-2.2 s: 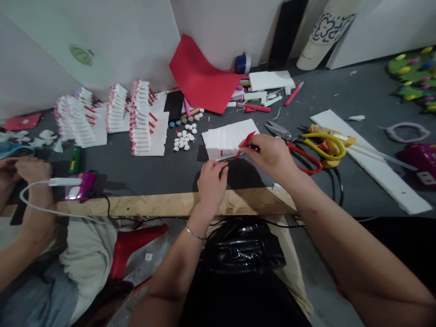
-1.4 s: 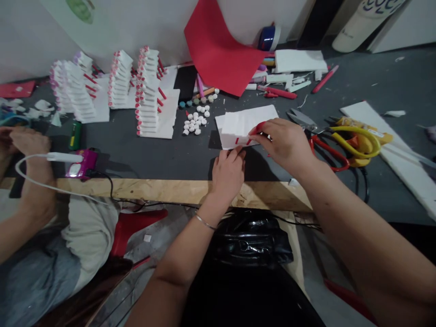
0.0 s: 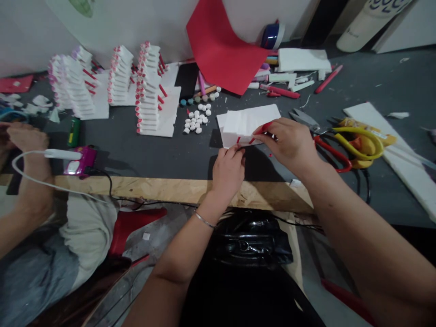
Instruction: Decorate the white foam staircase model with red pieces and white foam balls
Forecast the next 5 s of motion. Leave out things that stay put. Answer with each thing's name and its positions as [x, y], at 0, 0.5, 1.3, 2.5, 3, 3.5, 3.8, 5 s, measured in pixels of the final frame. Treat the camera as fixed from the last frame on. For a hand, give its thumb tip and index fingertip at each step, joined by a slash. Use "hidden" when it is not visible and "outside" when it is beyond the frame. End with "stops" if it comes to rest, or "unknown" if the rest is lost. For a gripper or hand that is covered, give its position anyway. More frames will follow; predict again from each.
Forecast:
white foam staircase model: [247, 125] [246, 125] [247, 123] [253, 131] [250, 135] [243, 122] [253, 113] [253, 113]
long red strip: [260, 131] [260, 131] [260, 130] [272, 134] [268, 133] [318, 95] [347, 85] [411, 37]
scissors with red and yellow handles: [326, 136] [326, 136] [326, 136] [326, 136] [326, 136] [326, 136] [319, 134] [323, 166]
left hand: [241, 159]/[244, 151] [248, 149]/[248, 142] [252, 143]/[257, 139] [248, 152]/[250, 152] [248, 156]/[244, 162] [257, 153]/[247, 159] [267, 139]/[259, 141] [288, 127]/[277, 133]
right hand: [255, 136]/[251, 138] [253, 136]/[251, 139] [254, 135]/[251, 139] [255, 142]/[253, 146] [255, 151]/[253, 147] [263, 137]/[260, 124] [325, 149]/[322, 142] [306, 178]/[309, 164]

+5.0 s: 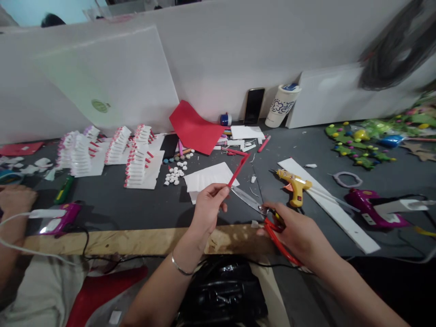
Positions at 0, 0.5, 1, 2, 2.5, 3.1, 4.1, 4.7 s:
long red strip: [238, 170] [238, 168] [243, 169] [255, 169] [251, 156] stops
small red piece: hidden hidden hidden hidden [240, 188] [225, 208] [214, 195] [215, 193]
scissors with red and yellow handles: [264, 213] [263, 212] [262, 211] [266, 208] [268, 192] [261, 179] stops
left hand: [231, 188]/[229, 190] [230, 186]/[226, 188] [233, 187]/[228, 189] [244, 183]/[239, 187] [247, 182]/[241, 185] [228, 211]/[224, 213] [190, 198]/[189, 198] [198, 202]/[197, 199]
right hand: [259, 223]/[261, 210] [258, 221]/[260, 209] [254, 224]/[257, 211] [257, 214]/[261, 209] [261, 198]/[266, 194] [243, 199]/[236, 194] [214, 197]/[212, 197] [215, 195]/[213, 194]

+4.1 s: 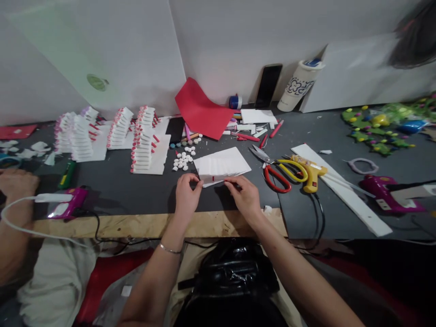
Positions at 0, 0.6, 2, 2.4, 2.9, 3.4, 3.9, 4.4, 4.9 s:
small red piece: [225, 180] [226, 178] [230, 186] [230, 185] [234, 190] [241, 181] [245, 185] stops
scissors with red and yellow handles: [272, 164] [272, 164] [272, 164] [271, 164] [272, 162] [269, 205] [271, 206] [274, 207] [280, 183]
left hand: [200, 182]/[199, 183] [207, 187]/[206, 184] [228, 191]/[227, 184] [231, 190]/[227, 188] [235, 192]/[231, 192] [243, 184]/[235, 184] [251, 186]/[240, 187] [251, 186]/[243, 186] [248, 183]/[241, 184]
right hand: [226, 181]/[223, 182] [226, 179]/[223, 179] [231, 186]/[229, 188] [261, 176]/[260, 171] [277, 170]/[282, 159] [262, 221]/[262, 202] [265, 217]/[267, 202] [263, 218]/[267, 208] [273, 189]/[276, 180]

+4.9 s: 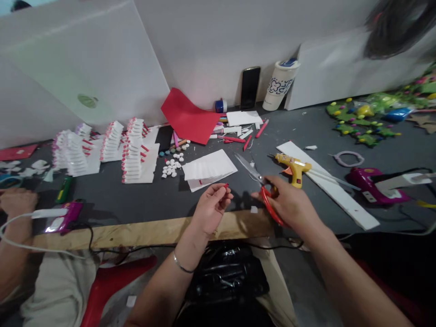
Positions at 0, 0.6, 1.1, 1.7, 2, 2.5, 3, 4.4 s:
small red piece: [226, 186] [216, 197] [212, 182] [211, 182] [211, 181] [211, 182] [211, 181] [223, 174]
scissors with red and yellow handles: [263, 184] [261, 170] stops
left hand: [227, 188]/[223, 189] [220, 201]/[217, 202] [195, 194]/[196, 188] [197, 195]/[199, 188] [197, 195]/[198, 188] [197, 195]/[198, 188] [197, 195]/[199, 188] [189, 194]/[189, 186]
right hand: [256, 191]/[260, 182] [218, 199]/[215, 198] [211, 185]/[208, 185] [211, 183]/[209, 184] [212, 183]/[209, 185] [212, 183]/[209, 184] [212, 182]/[209, 184] [227, 185]/[221, 177]

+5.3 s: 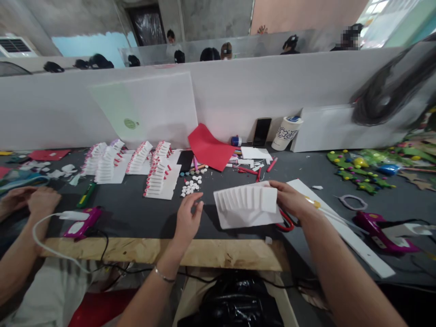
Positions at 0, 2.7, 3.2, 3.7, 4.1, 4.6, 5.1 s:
white foam staircase model: [248, 205] [224, 191] stops
scissors with red and yellow handles: [286, 219] [272, 189] [271, 185] stops
yellow hot glue gun: [310, 202] hidden hidden [282, 165] [261, 163] [234, 187] [231, 191]
white foam ball: hidden hidden hidden hidden [201, 192] [208, 184] [210, 185]
left hand: [202, 204]/[204, 197] [274, 211]/[277, 199] [278, 212]/[280, 207] [196, 198]/[195, 197] [202, 193]/[202, 190] [208, 182]/[208, 186] [210, 184]/[209, 188]

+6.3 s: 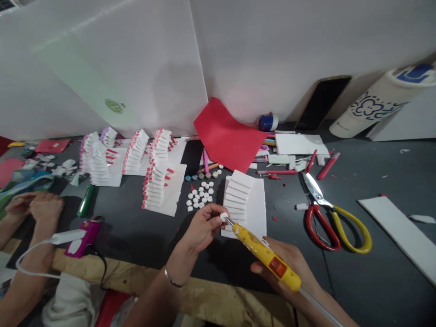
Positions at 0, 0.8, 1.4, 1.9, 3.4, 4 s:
yellow hot glue gun: [265, 255] [264, 253] [321, 223] [318, 223] [314, 220] [314, 220]
white foam ball: [224, 217] [224, 216] [218, 215] [224, 226] [226, 226] [227, 226]
left hand: [225, 220]/[222, 215] [225, 218]/[222, 215] [219, 220]/[215, 212] [221, 229]/[224, 226] [226, 232]/[229, 225] [228, 233]/[231, 227]
right hand: [249, 265]/[263, 267] [250, 266]/[266, 268] [330, 229]/[295, 237] [325, 229]/[292, 236] [320, 226]/[290, 233] [318, 226]/[289, 233]

